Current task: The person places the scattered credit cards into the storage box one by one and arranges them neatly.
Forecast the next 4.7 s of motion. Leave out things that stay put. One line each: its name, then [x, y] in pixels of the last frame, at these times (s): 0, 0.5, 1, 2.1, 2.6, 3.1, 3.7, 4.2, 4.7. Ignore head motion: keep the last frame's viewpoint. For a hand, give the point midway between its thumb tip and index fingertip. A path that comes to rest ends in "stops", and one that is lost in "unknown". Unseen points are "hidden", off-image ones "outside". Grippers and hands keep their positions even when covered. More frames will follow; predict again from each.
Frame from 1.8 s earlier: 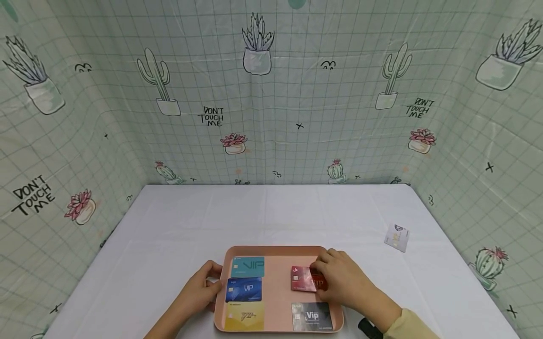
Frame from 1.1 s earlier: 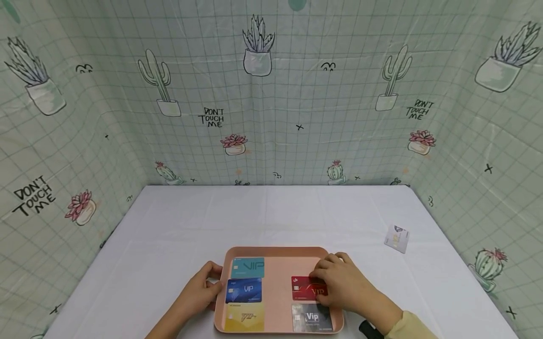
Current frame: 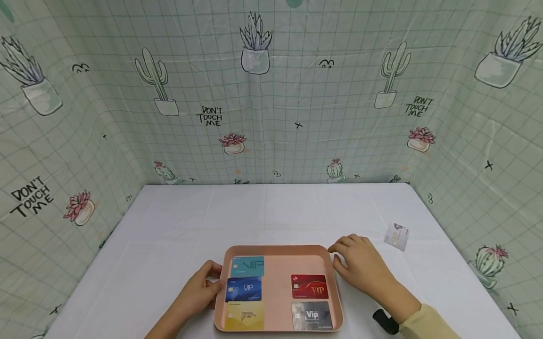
white VIP card: [396, 236] [396, 236] [396, 236] [394, 234] [390, 234] [385, 233] [382, 233] [379, 232] [375, 231]
right hand: [333, 253] [359, 243] [380, 242] [392, 238] [395, 231] [392, 235] [388, 235] [385, 234] [381, 232]

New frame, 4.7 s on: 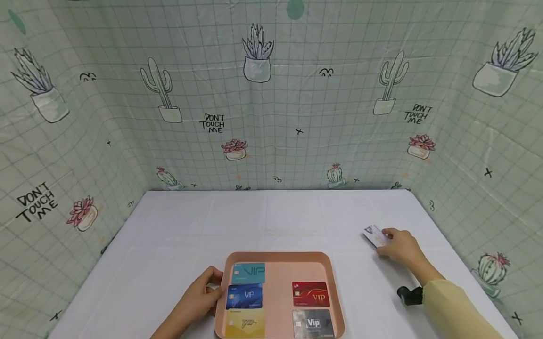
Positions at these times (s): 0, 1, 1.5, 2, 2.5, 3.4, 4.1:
white VIP card: [376, 237] [368, 235] [362, 234] [355, 233] [350, 235] [341, 239] [337, 240]
right hand: [382, 238] [373, 236] [368, 236] [360, 235] [355, 238] [346, 242] [340, 243]

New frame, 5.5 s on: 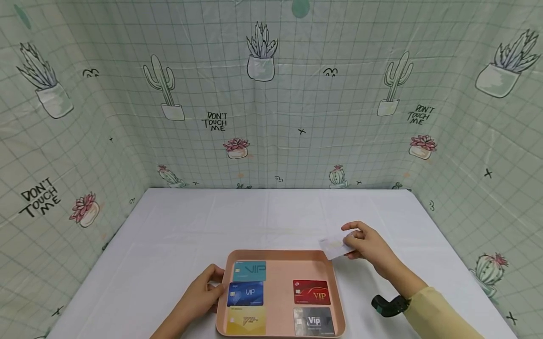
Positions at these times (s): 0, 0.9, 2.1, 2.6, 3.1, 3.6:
white VIP card: [338, 245] [328, 247] [321, 254] [315, 257] [310, 261] [309, 265]
right hand: [344, 233] [338, 235] [330, 240] [325, 244] [320, 250] [321, 254]

